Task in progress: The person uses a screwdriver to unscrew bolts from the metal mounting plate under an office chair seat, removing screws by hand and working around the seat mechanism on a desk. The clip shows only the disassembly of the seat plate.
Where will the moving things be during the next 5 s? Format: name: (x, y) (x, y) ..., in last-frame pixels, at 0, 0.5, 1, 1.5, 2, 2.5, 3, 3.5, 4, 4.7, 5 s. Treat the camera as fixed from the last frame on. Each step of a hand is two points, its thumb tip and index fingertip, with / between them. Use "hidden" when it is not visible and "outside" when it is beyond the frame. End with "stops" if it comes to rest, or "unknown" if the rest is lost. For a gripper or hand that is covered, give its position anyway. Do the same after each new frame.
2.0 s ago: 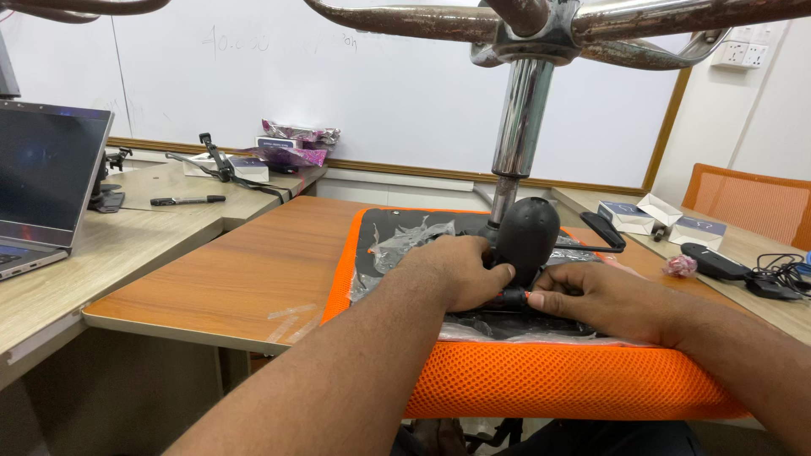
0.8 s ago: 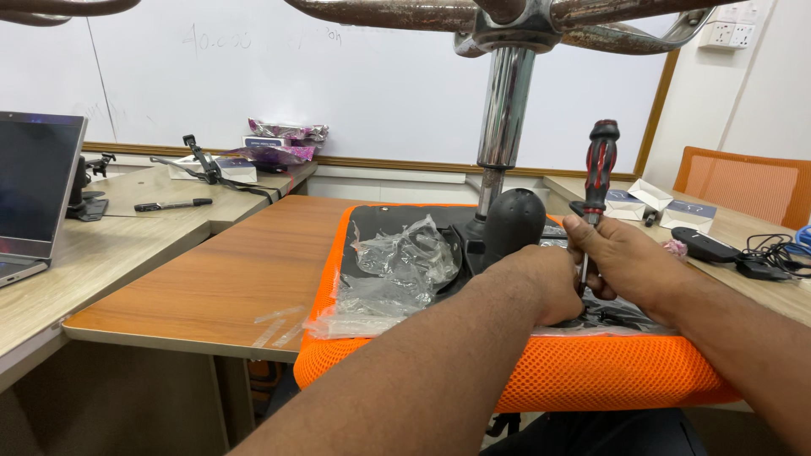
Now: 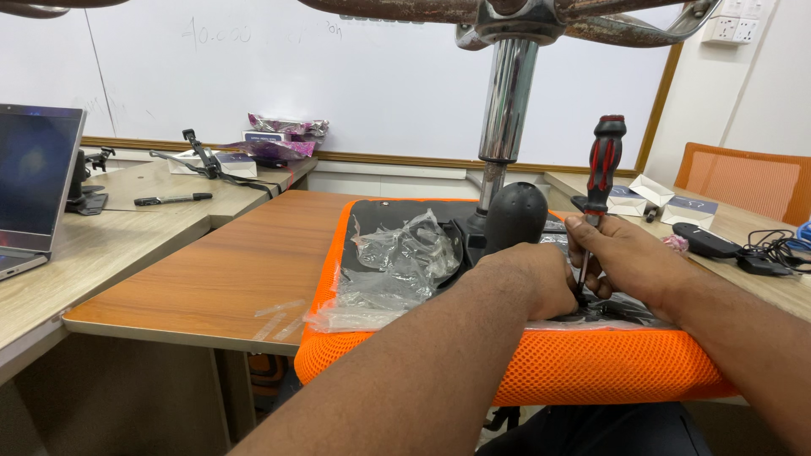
left hand: (565, 310)/(564, 305) (562, 309)/(572, 302) (565, 310)/(572, 299) stops
right hand: (569, 213)/(578, 263) (574, 213)/(581, 262) (577, 213)/(576, 236) (590, 196)/(589, 211) (595, 185)/(585, 189) (604, 193)/(599, 188) (605, 192)/(597, 189) (602, 196)/(596, 185) (603, 199)/(596, 192) (600, 201)/(606, 187) (594, 204)/(605, 189)

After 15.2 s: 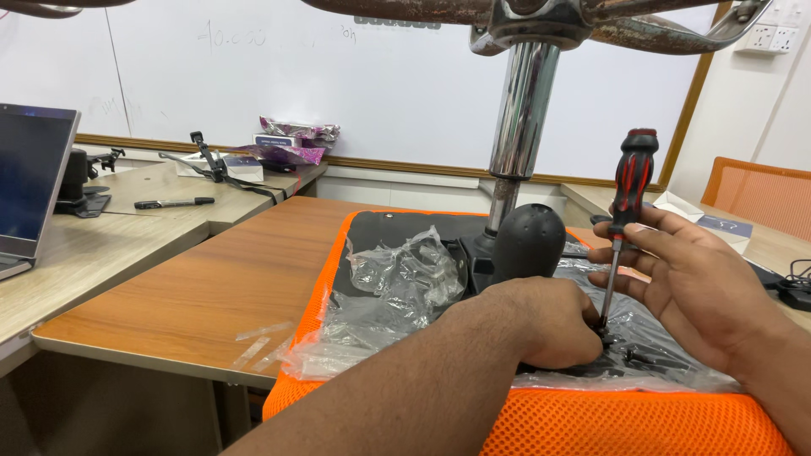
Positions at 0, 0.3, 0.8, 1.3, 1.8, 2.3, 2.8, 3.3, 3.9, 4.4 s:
red and black screwdriver: (622, 215) (619, 215) (626, 216) (640, 214) (639, 212) (631, 210) (639, 211) stops
right hand: (627, 218)/(606, 215) (629, 220)/(610, 220) (639, 220)/(612, 219) (637, 222)/(624, 224) (639, 223)/(623, 222) (640, 221)/(616, 219) (640, 219)/(628, 224) (635, 219)/(623, 217) stops

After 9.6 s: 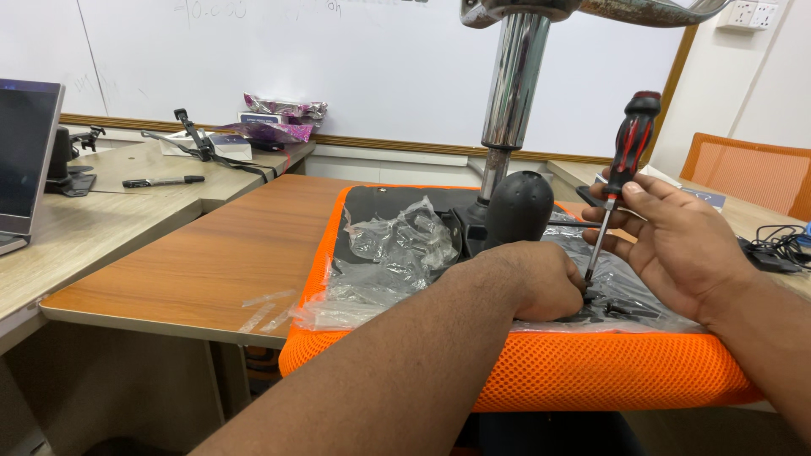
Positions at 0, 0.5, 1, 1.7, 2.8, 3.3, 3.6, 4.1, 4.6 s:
red and black screwdriver: (620, 175) (622, 174) (627, 173) (617, 177) (620, 177) (624, 175) (608, 199) (648, 186) (643, 179)
left hand: (565, 306)/(588, 301) (561, 307)/(584, 297) (561, 306)/(583, 294) (565, 306)/(586, 296) (566, 302)/(582, 289) (561, 303)/(582, 287) (564, 301)/(585, 292) (564, 303)/(589, 281) (566, 303)/(584, 279)
right hand: (630, 183)/(606, 185) (624, 180)/(606, 182) (626, 180)/(612, 183) (630, 182)/(608, 185) (635, 180)/(609, 180) (622, 180)/(605, 184) (621, 184)/(602, 185) (674, 171)/(646, 171) (664, 166)/(642, 161)

